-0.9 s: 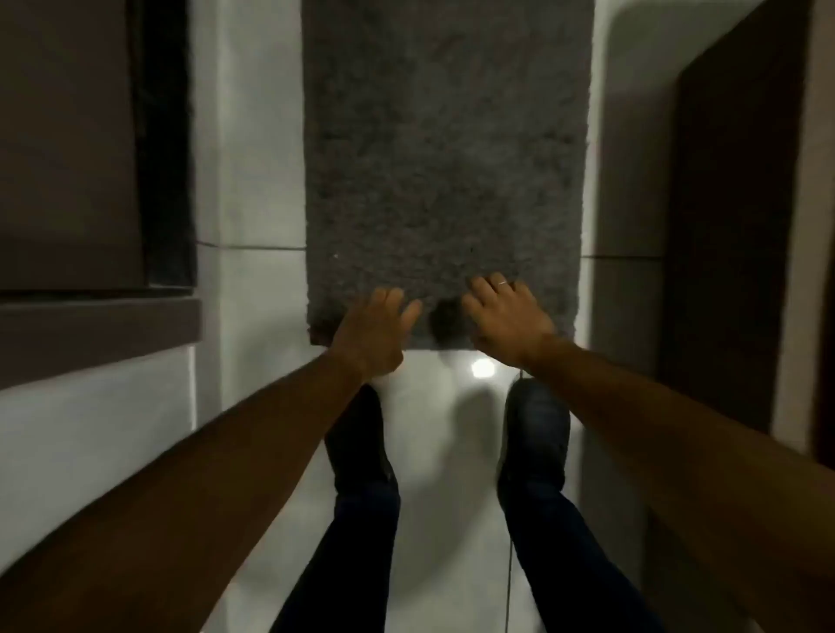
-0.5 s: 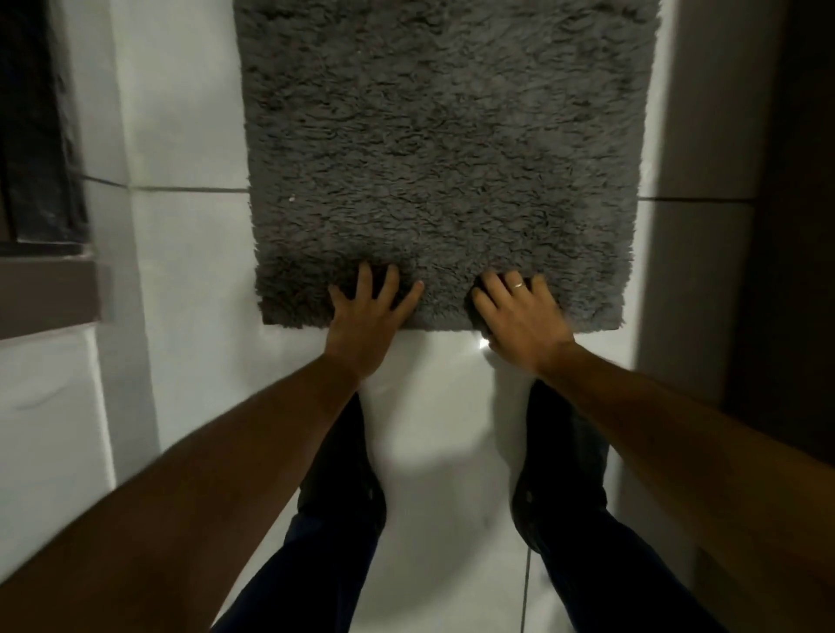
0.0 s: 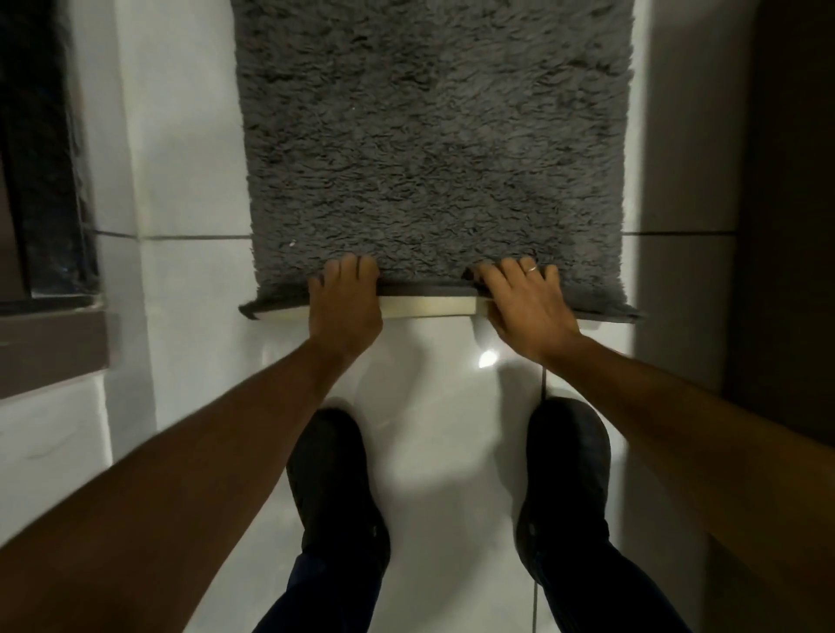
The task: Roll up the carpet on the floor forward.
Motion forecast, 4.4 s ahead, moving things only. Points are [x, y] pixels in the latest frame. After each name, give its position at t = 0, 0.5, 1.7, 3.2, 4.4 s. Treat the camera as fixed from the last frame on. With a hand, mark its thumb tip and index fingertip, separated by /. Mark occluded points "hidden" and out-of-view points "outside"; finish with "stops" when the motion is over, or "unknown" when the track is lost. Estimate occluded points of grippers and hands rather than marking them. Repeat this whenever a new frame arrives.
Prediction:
gray shaggy carpet with cream backing: [436, 159] [434, 159] [423, 144] [420, 114] [419, 214]
left hand: [365, 299]/[368, 281] [364, 315]/[365, 283] [378, 322]/[373, 300] [394, 292]/[374, 187] [376, 289]/[373, 225]
right hand: [496, 306]/[487, 272] [489, 320]/[497, 276] [490, 325]/[494, 298] [436, 256]/[484, 147] [446, 298]/[466, 211]

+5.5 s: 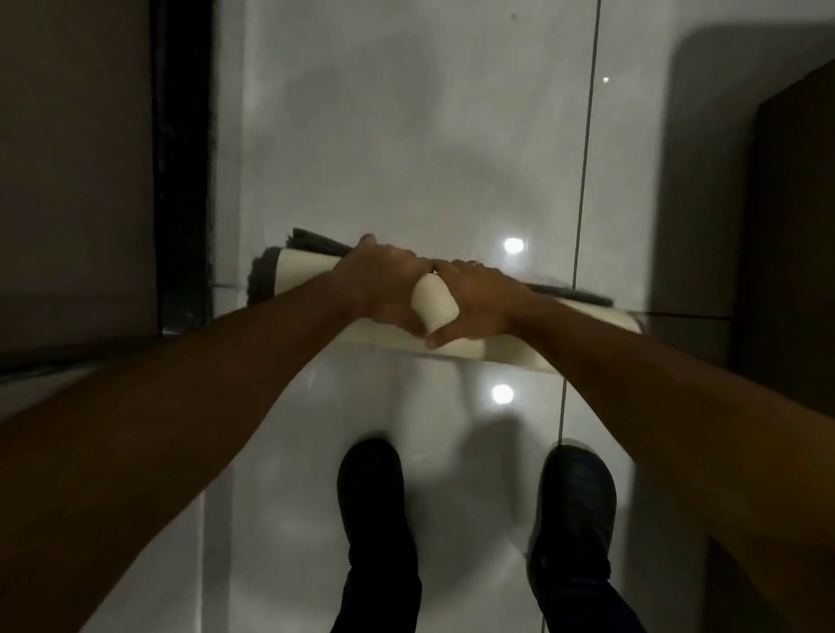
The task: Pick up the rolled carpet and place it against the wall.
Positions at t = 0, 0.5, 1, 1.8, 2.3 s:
gray shaggy carpet with cream backing: [438, 307] outside hidden outside outside
right hand: [424, 347]/[425, 265] outside unknown

